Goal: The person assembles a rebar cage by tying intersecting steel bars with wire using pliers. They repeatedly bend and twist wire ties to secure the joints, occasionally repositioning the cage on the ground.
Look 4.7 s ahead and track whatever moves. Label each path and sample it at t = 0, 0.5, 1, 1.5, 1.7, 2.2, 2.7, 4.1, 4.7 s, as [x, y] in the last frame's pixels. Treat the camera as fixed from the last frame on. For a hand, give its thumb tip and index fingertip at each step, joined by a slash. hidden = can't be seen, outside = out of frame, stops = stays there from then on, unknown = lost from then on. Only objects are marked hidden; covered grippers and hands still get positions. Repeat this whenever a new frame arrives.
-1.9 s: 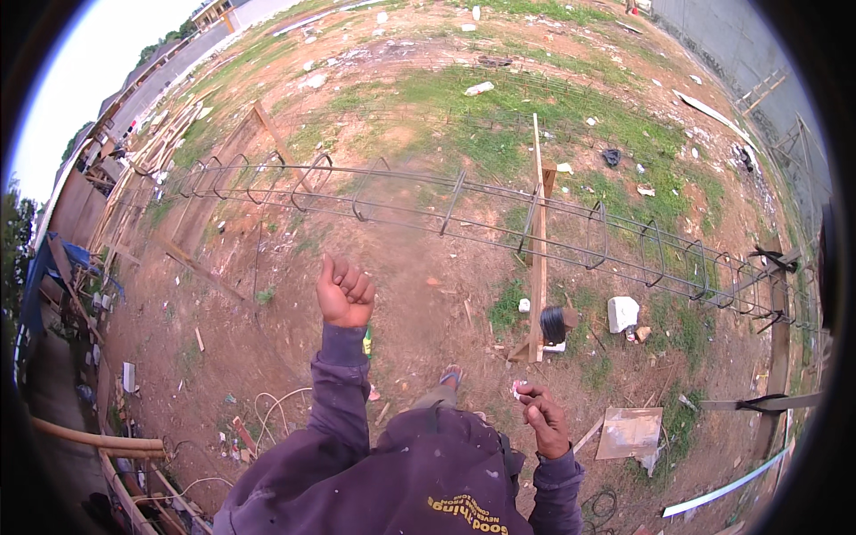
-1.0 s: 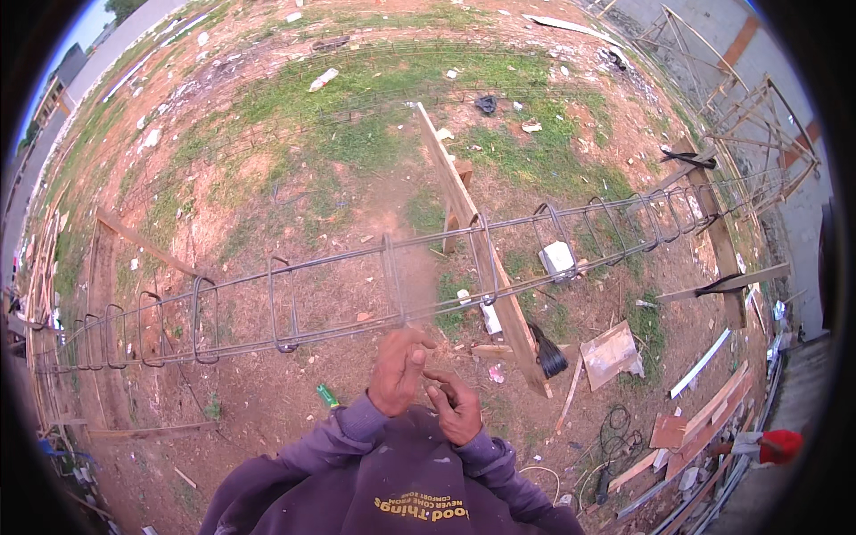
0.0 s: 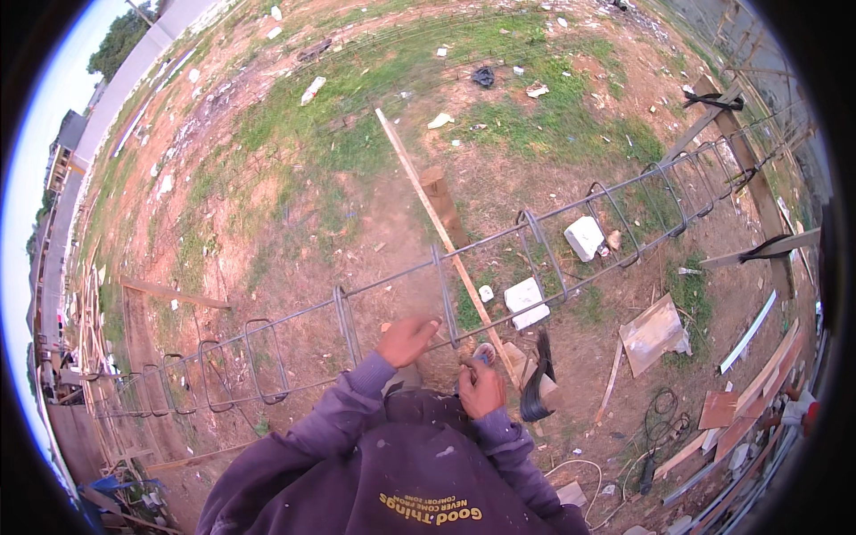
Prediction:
thin tie wire: [457, 353] [454, 345] [453, 345] [456, 342] [456, 344] [466, 355] [469, 341] [474, 348] hidden
left hand: [436, 323]/[436, 325] [445, 330]/[447, 321] [445, 332]/[445, 325] [457, 328]/[447, 344] [463, 330]/[447, 347] [465, 340]/[455, 353] stops
right hand: [465, 370]/[464, 364] [461, 365]/[460, 357] [455, 358]/[452, 355] [457, 354]/[454, 354] [456, 355]/[453, 355] [477, 375]/[481, 369] [477, 340]/[488, 319] [493, 351]/[502, 352] [458, 423]/[454, 420]

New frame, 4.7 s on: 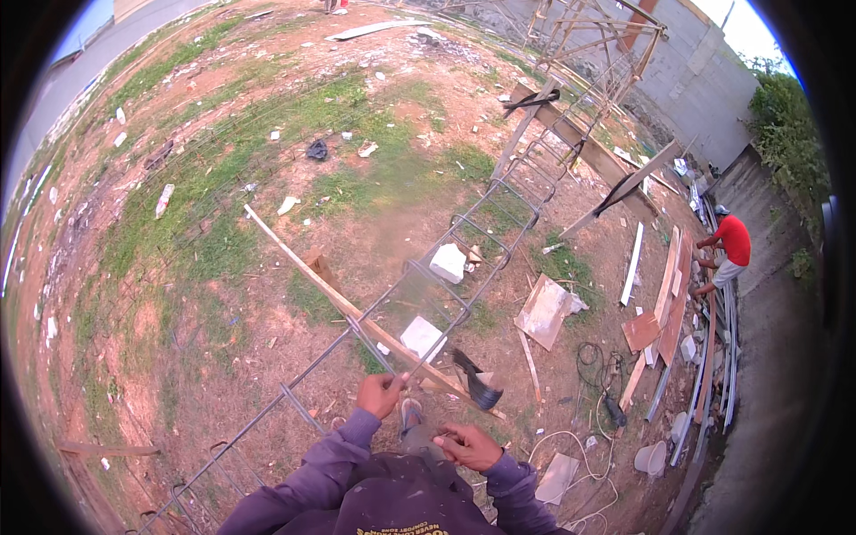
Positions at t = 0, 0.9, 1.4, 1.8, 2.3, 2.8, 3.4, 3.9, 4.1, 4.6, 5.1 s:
green-handled pliers: [572, 154] [572, 154] [572, 154] [572, 154] [571, 155] [577, 102] [580, 329] [475, 342] [442, 341] [436, 346] [445, 371]
left hand: [407, 376]/[399, 387] [352, 376]/[343, 393] [308, 413]/[289, 416] [374, 400]/[352, 414] [532, 292]/[525, 300] [558, 306]/[553, 316] [616, 416]/[612, 422] [554, 462]/[545, 466] [528, 490]/[520, 494] [481, 518]/[476, 518] outside
right hand: [439, 438]/[433, 441] [560, 456]/[558, 457] [562, 359]/[560, 359] [571, 210]/[571, 209] [577, 151]/[571, 143] [595, 80]/[590, 80] [589, 335]/[581, 347] [502, 349]/[469, 358] [458, 354]/[426, 358] [453, 361]/[431, 352] [445, 390]/[451, 378]

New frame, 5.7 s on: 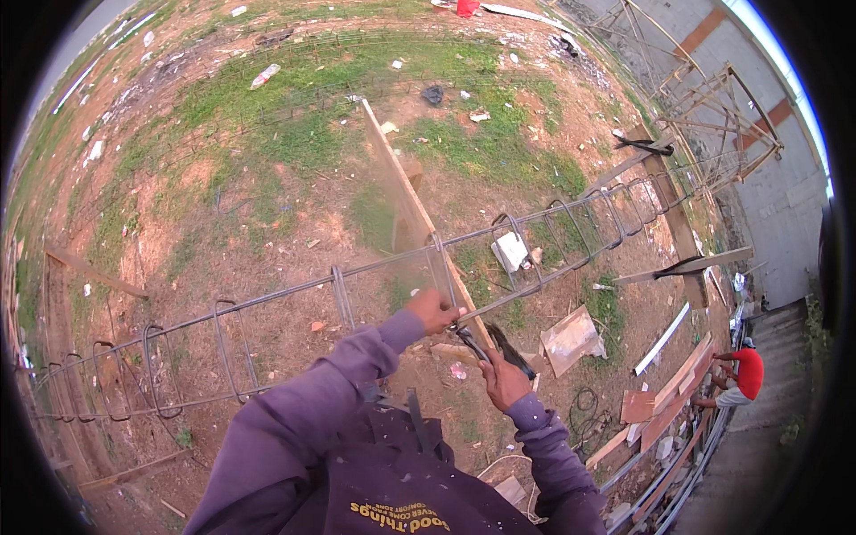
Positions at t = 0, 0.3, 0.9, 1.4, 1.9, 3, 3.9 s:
green-handled pliers: [475, 348] [486, 365] [482, 376] [477, 379] [482, 390] [488, 363] [501, 353]
thin tie wire: [457, 322] [461, 326] [461, 323] [467, 328] [477, 332] [465, 326] [473, 326]
left hand: [467, 309]/[443, 321] [467, 319]/[450, 334] [476, 322]/[457, 335] [476, 323]/[462, 334] [479, 328]/[469, 334] [481, 320]/[476, 340] [480, 325]/[482, 344]
right hand: [482, 365]/[486, 353] [471, 372]/[482, 387] [472, 391]/[479, 395] [478, 396]/[474, 377] [484, 413]/[481, 387] [479, 397]/[496, 392] [521, 380]/[536, 347]

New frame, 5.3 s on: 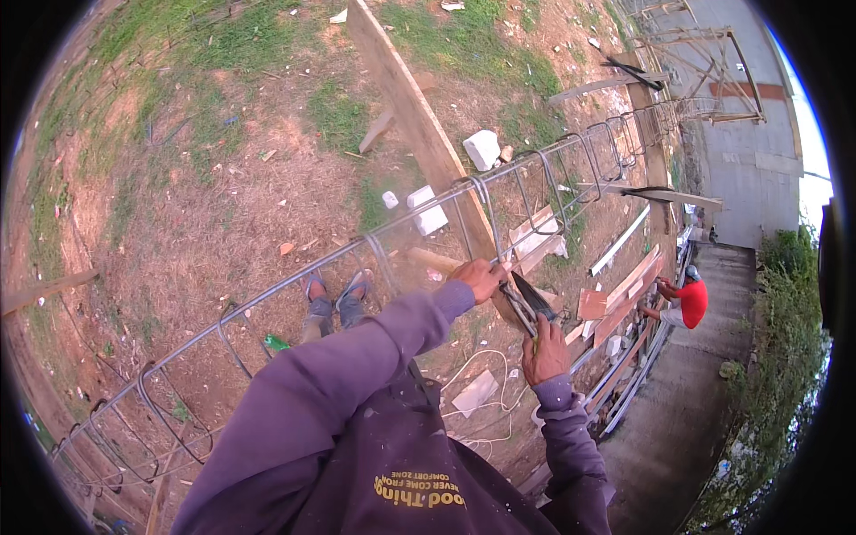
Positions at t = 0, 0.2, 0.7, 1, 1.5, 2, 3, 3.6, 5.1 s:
green-handled pliers: [523, 313] [517, 317] [516, 296] [491, 329] [521, 316] [513, 330] [637, 291] [426, 308] [560, 286]
left hand: [510, 263]/[489, 288] [512, 258]/[490, 283] [503, 252]/[485, 275] [503, 255]/[482, 265] [507, 342]/[494, 335] [405, 325]/[413, 343] [370, 314]/[353, 321] [370, 275]/[358, 283] [387, 323]/[385, 318]
right hand: [519, 340]/[535, 324] [515, 325]/[513, 336] [523, 321]/[535, 310] [485, 351]/[490, 341] [512, 344]/[526, 321] [506, 353]/[508, 337] [621, 285]/[631, 285] [429, 336]/[436, 308] [548, 284]/[553, 292]

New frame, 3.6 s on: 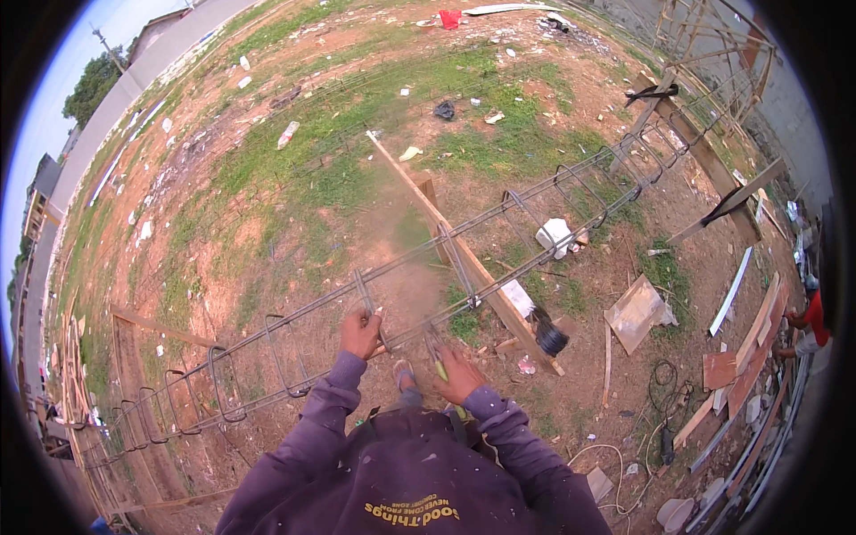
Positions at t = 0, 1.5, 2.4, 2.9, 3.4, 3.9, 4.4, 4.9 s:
green-handled pliers: [437, 353] [538, 297] [482, 292] stops
thin tie wire: hidden hidden [430, 379] [401, 377] [405, 370] [394, 356] [394, 359] [398, 334]
left hand: [377, 315]/[374, 325] [346, 315]/[359, 323] [439, 399]/[438, 384] [366, 386]/[363, 367] [353, 374]/[343, 361] [382, 338]/[384, 327] [386, 335]/[386, 346] [396, 339]/[396, 346]
right hand: [439, 378]/[444, 351] [522, 296]/[530, 303] [450, 356]/[439, 366] [414, 394]/[411, 403] [419, 391]/[417, 389] [401, 369]/[403, 365] [401, 372]/[397, 371] [405, 319]/[405, 314]

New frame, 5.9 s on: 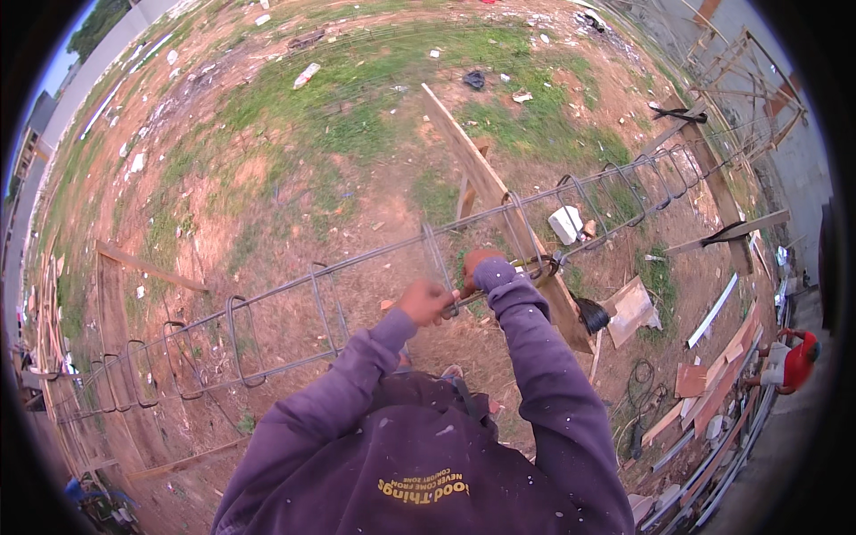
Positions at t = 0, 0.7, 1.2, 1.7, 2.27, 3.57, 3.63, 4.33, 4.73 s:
green-handled pliers: [540, 266] [540, 266] [540, 266] [540, 266] [540, 266] [577, 269] [588, 267] [505, 376] [515, 341]
thin tie wire: [456, 300] [465, 315] [456, 319] [461, 311] [460, 317] [462, 308] [462, 308] stops
left hand: [459, 292]/[450, 308] [462, 297]/[455, 312] [466, 299]/[451, 310] [437, 346]/[449, 336] [440, 332]/[446, 322] [460, 328]/[462, 311] [463, 327]/[464, 315] [458, 323]/[464, 293] [461, 321]/[471, 300]
right hand: [466, 297]/[472, 280] [476, 338]/[476, 327] [455, 344]/[456, 337] [474, 321]/[476, 321] [468, 322]/[471, 314] [577, 262]/[586, 261] [607, 261]/[613, 259] [501, 383]/[477, 365] [518, 355]/[492, 348]

